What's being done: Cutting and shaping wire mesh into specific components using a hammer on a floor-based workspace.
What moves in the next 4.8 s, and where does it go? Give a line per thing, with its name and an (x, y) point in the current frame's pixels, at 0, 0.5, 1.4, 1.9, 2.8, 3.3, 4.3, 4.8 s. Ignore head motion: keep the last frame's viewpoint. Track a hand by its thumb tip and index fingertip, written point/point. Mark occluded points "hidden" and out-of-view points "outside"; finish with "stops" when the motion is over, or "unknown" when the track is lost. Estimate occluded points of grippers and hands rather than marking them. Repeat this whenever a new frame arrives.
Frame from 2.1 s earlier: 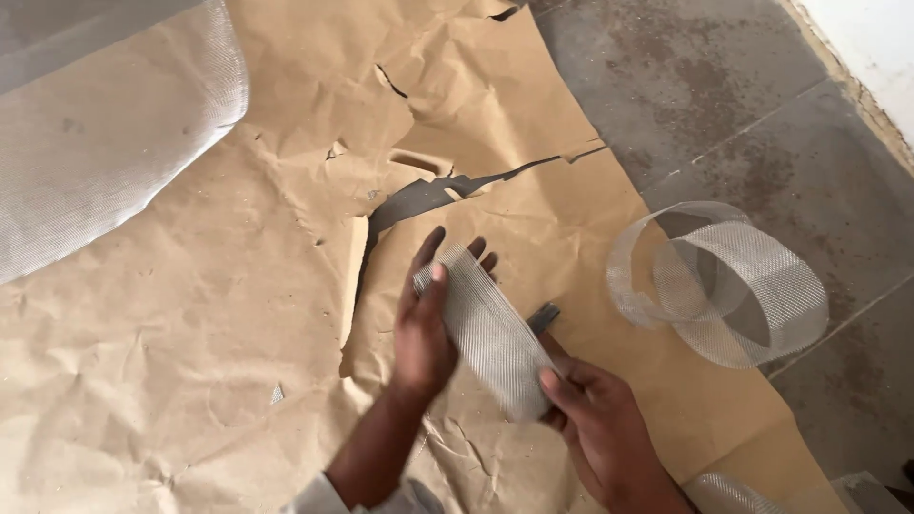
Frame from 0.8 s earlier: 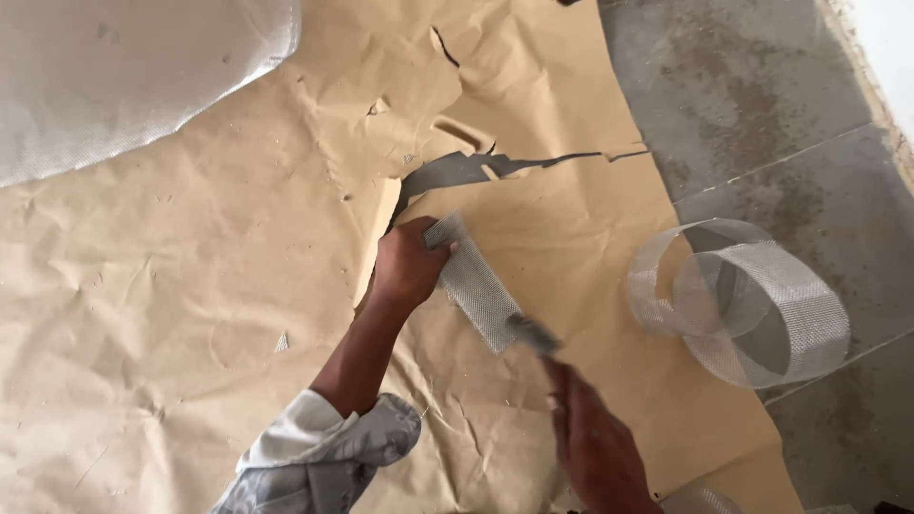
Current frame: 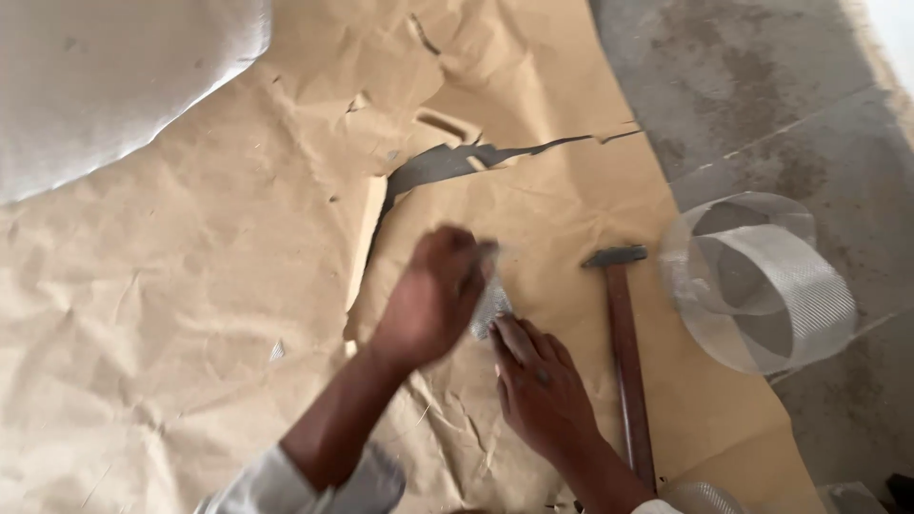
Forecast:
wooden-handled hammer: (626, 357) (624, 354) (523, 318) (587, 311) (597, 301) (603, 294) (557, 328) (579, 299)
wire mesh strip: (491, 300) (481, 284) (463, 280) (481, 291) (482, 297) (496, 298) (512, 277) (510, 275)
left hand: (480, 264)/(487, 242) (484, 326)/(496, 296) (481, 332)/(485, 298) (466, 342)/(477, 314) (462, 344)/(471, 325) (487, 355)/(484, 304) (505, 327)/(499, 282) (493, 209)/(494, 196)
right hand: (502, 366)/(498, 328) (591, 367)/(617, 336) (545, 333)/(554, 317) (574, 302)/(605, 273) (489, 339)/(480, 302) (582, 327)/(617, 291) (589, 378)/(597, 322) unknown

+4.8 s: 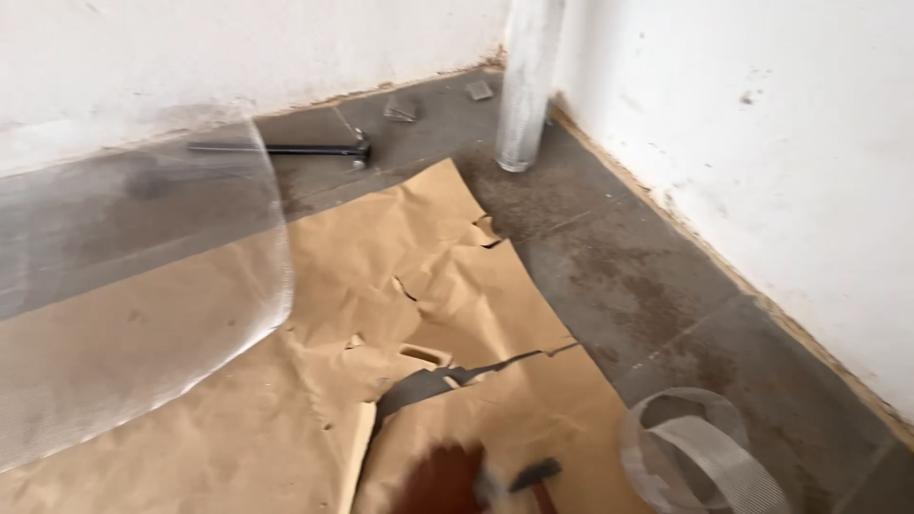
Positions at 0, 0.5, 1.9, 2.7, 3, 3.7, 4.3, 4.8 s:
wire mesh strip: (714, 468) (714, 468) outside outside outside outside outside outside
left hand: (462, 425)/(461, 413) (537, 375)/(509, 335) (438, 479)/(485, 472) (371, 417)/(404, 402) (343, 424)/(373, 397) outside/(528, 504) (464, 507)/(477, 467) (457, 505)/(443, 488)

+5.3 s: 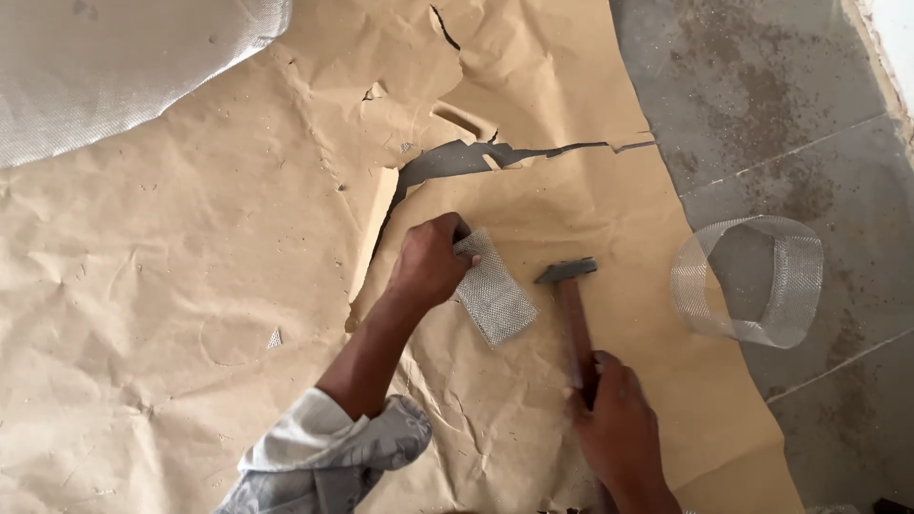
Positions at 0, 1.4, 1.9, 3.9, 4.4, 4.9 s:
wooden-handled hammer: (581, 360) (538, 379) (553, 382) (632, 402) stops
wire mesh strip: (493, 290) (508, 279) (485, 268) outside hidden hidden
narrow wire mesh strip: (747, 281) (747, 281) (747, 281) (747, 281) (792, 311) (689, 370)
left hand: (480, 255)/(464, 237) (488, 252)/(498, 245) (490, 294)/(494, 285) outside (703, 331)/(751, 267) (703, 327)/(697, 326)
right hand: (565, 395)/(601, 356) (531, 395)/(545, 381) (536, 389)/(550, 382) (735, 412)/(781, 362) (781, 369)/(789, 366) (723, 392)/(706, 352)

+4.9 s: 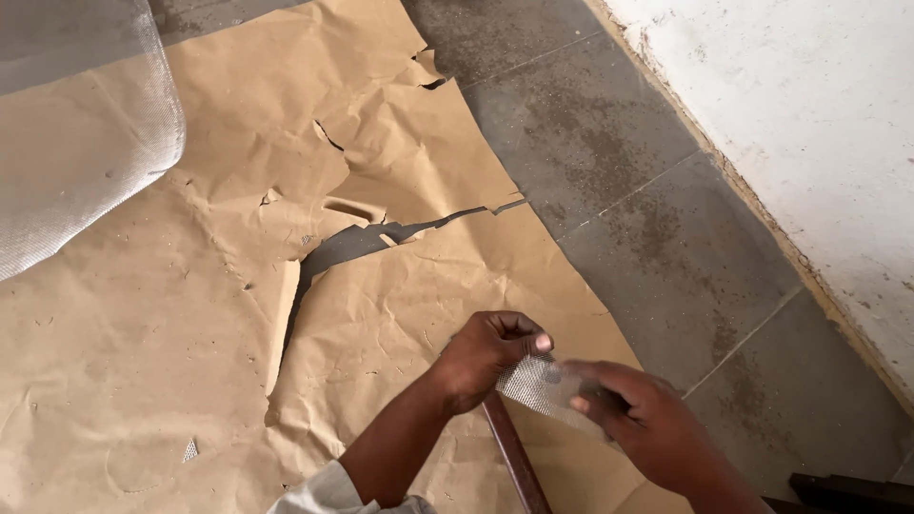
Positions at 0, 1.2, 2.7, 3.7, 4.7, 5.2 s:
wooden-handled hammer: (511, 454) (511, 454) (511, 454) (430, 400) (403, 414) (564, 370)
narrow wire mesh strip: (550, 388) (530, 321) (407, 358) (398, 350) (390, 337) (406, 355)
left hand: (545, 348)/(545, 349) (461, 348)/(460, 326) (402, 365)/(375, 324) (373, 358)/(362, 330) (378, 350)/(357, 353) (356, 266)/(334, 236)
right hand: (572, 399)/(558, 368) (589, 354)/(601, 333) (486, 418)/(488, 373) (460, 419)/(468, 360) (458, 446)/(454, 389) unknown

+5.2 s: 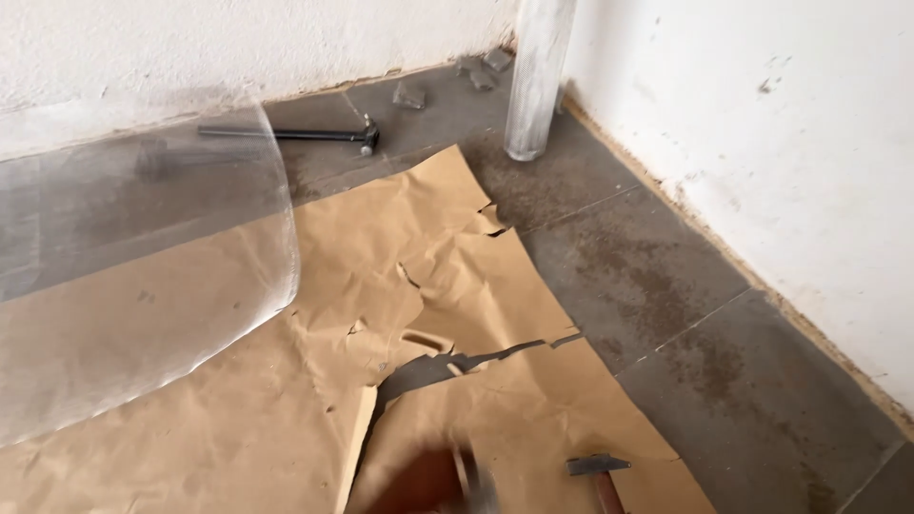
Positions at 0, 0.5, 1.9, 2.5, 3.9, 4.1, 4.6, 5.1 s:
wide wire mesh sheet: hidden hidden hidden (545, 506) outside outside outside (499, 492)
left hand: (433, 394)/(417, 366) (550, 468)/(545, 443) (584, 485)/(608, 467) (479, 487)/(466, 446) outside outside/(439, 508) outside/(439, 488) (455, 479)/(471, 480)

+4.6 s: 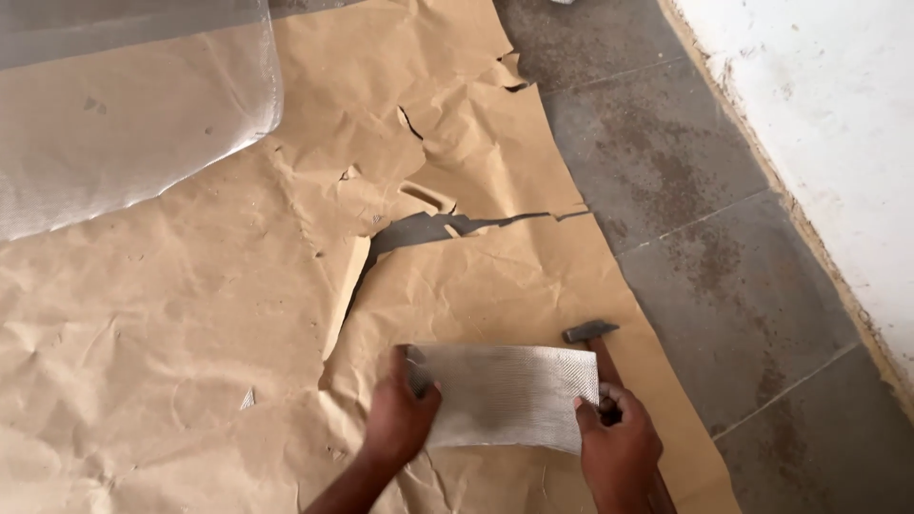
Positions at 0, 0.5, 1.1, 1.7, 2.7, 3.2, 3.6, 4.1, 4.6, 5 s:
wooden-handled hammer: (611, 383) (611, 383) (631, 404) (559, 431) (551, 370) (535, 363) stops
wide wire mesh sheet: (503, 397) (473, 364) (479, 353) (481, 329) (467, 327) (430, 290) (448, 268) (417, 274) (406, 279) (401, 289)
left hand: (433, 385)/(412, 354) (430, 348)/(445, 350) (447, 333)/(435, 311) (443, 323)/(471, 290) (426, 314)/(436, 268) (421, 248)/(424, 236) (433, 273)/(439, 259) (419, 255)/(415, 207) (403, 250)/(405, 218) (368, 242)/(376, 254)
right hand: (569, 402)/(597, 392) (468, 419)/(464, 364) (587, 410)/(625, 376) (573, 456)/(580, 431) (553, 387)/(569, 364) (456, 383)/(452, 334) (420, 363)/(436, 313) (423, 365)/(426, 300) (426, 365)/(417, 305) (424, 373)/(420, 312)

